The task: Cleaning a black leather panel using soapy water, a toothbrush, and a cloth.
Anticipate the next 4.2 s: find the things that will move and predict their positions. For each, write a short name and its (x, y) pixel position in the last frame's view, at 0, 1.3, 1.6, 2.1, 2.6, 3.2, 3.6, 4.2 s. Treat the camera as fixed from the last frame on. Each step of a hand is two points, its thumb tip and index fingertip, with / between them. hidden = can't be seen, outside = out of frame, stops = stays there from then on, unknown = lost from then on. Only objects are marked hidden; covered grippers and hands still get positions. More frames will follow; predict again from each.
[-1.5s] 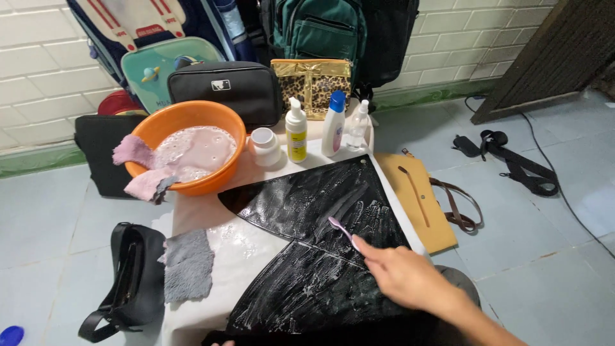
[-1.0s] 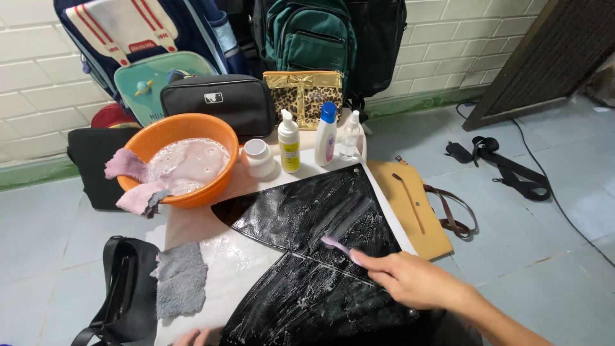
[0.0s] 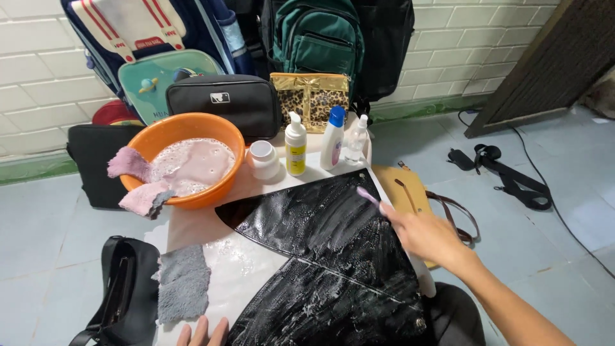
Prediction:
purple toothbrush: (378, 203) (356, 188) (373, 182) (336, 215) (324, 239) (329, 195) (313, 207) (256, 231)
right hand: (378, 224)/(355, 205) (378, 203)/(364, 189) (382, 204)/(372, 190) (367, 229)/(345, 215) (350, 240)/(336, 237) (344, 223)/(329, 212) (328, 230)/(317, 217) (284, 248)/(272, 237)

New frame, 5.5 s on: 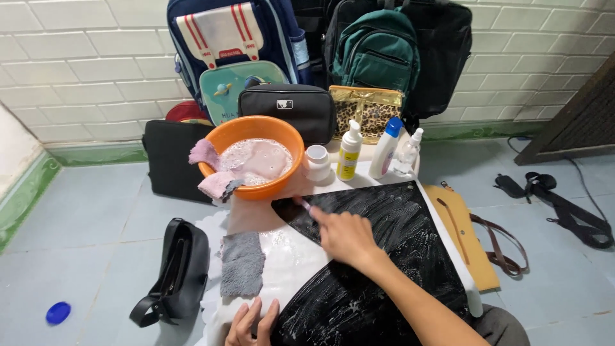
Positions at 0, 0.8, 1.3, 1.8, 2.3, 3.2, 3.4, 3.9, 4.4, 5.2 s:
purple toothbrush: (309, 209) (310, 223) (314, 238) (307, 225) (322, 220) (346, 208) (344, 227) (339, 241) (358, 235) (375, 222)
left hand: (276, 316)/(278, 306) (276, 205)/(266, 222) (276, 203)/(266, 224) (283, 205)/(267, 225) (283, 204)/(268, 224) (285, 208)/(269, 220) (285, 207)/(267, 218) (285, 207)/(269, 222) (276, 206)/(265, 216) (274, 204)/(265, 214)
right hand: (324, 230)/(313, 216) (328, 239)/(314, 232) (341, 242)/(317, 230) (332, 237)/(312, 223) (351, 236)/(329, 229) (361, 232)/(341, 212) (372, 237)/(342, 217) (371, 244)/(345, 231) (385, 251)/(368, 241) (396, 244)/(379, 231)

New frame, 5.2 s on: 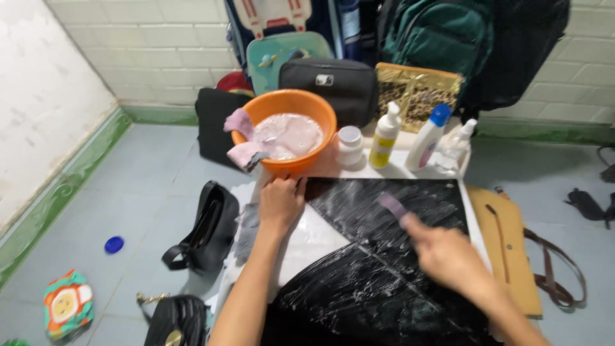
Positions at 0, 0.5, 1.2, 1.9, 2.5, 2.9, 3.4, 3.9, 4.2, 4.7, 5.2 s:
purple toothbrush: (403, 215) (427, 195) (432, 212) (479, 233) (488, 203) (483, 204) (473, 204) (488, 252) (489, 268) (470, 208) (459, 228)
right hand: (422, 242)/(406, 225) (434, 227)/(418, 206) (463, 235)/(440, 216) (524, 250)/(485, 238) (529, 219)/(489, 207) (528, 218)/(486, 206) (498, 220)/(487, 233) (530, 259)/(502, 259) (530, 272)/(505, 277) (494, 231)/(487, 239) (495, 254)/(460, 245)

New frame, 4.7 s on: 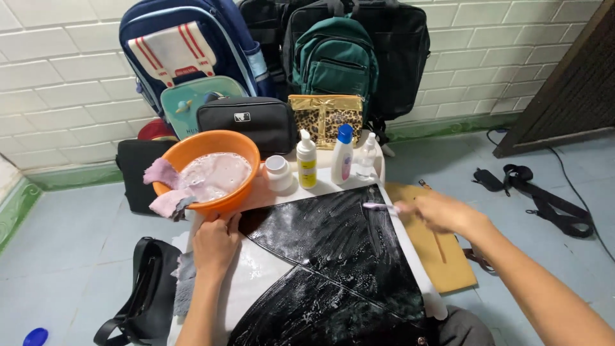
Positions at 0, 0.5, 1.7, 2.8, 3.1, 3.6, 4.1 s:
purple toothbrush: (390, 208) (381, 228) (316, 303) outside (326, 337) outside outside
left hand: (239, 215)/(229, 233) (239, 213)/(228, 234) (234, 260)/(230, 259) outside outside/(294, 341) outside/(309, 330) outside/(324, 341)
right hand: (411, 223)/(409, 231) (412, 244)/(386, 243) (352, 334)/(327, 300) outside/(338, 341) outside/(341, 338) outside outside

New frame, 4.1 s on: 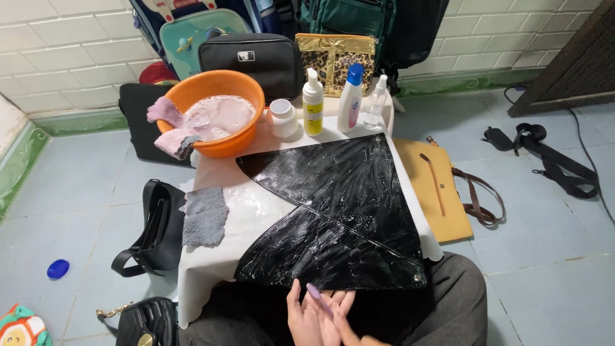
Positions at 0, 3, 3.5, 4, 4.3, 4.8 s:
purple toothbrush: (326, 307) (408, 298) (414, 299) (411, 292) (419, 268) (411, 263)
left hand: (297, 286)/(326, 270) (346, 277)/(372, 266) (370, 275)/(398, 274) (374, 277)/(403, 285) (375, 279)/(398, 282) (371, 279)/(399, 279)
right hand: (355, 307)/(369, 325) (407, 315)/outside (403, 328)/(406, 320) (420, 336)/(418, 303) (412, 318)/(416, 282) (421, 320)/(416, 278)

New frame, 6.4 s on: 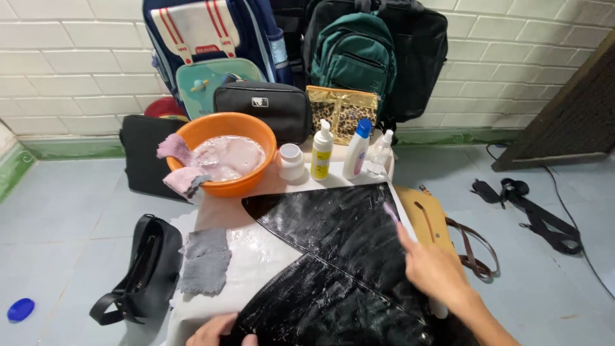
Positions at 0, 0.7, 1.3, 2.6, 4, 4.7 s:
purple toothbrush: (397, 221) (349, 243) (337, 252) (372, 230) (276, 214) (336, 204)
left hand: (261, 335)/(236, 312) (240, 314)/(244, 300) (262, 339)/(248, 293) (299, 261)/(285, 226) (286, 263)/(258, 225) (287, 263)/(264, 226)
right hand: (411, 258)/(379, 214) (383, 264)/(358, 242) (373, 266)/(352, 248) (395, 258)/(378, 240) (292, 239)/(277, 217) (350, 234)/(333, 211)

